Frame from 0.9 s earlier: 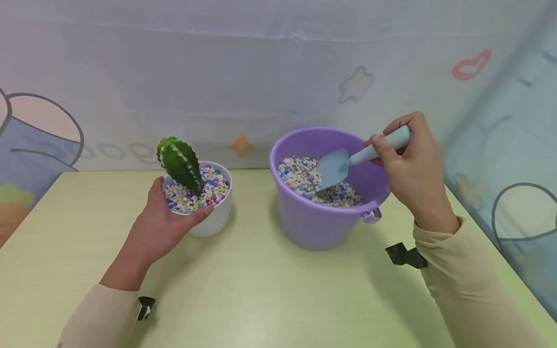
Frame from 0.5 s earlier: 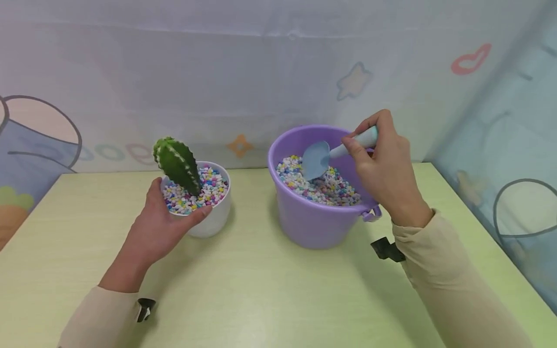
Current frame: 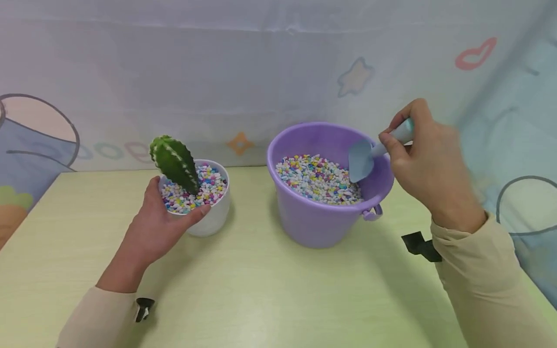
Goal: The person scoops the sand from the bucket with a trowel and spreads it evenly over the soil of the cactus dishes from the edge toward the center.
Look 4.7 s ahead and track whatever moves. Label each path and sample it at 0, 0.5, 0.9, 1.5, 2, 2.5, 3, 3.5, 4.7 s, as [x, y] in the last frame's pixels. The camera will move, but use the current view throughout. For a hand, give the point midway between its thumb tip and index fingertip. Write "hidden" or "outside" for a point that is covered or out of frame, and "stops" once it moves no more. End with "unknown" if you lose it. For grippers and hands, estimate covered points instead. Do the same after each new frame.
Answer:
light blue plastic trowel: [376, 152] [358, 167] [353, 168] stops
right hand: [376, 136] [368, 139] [357, 152] stops

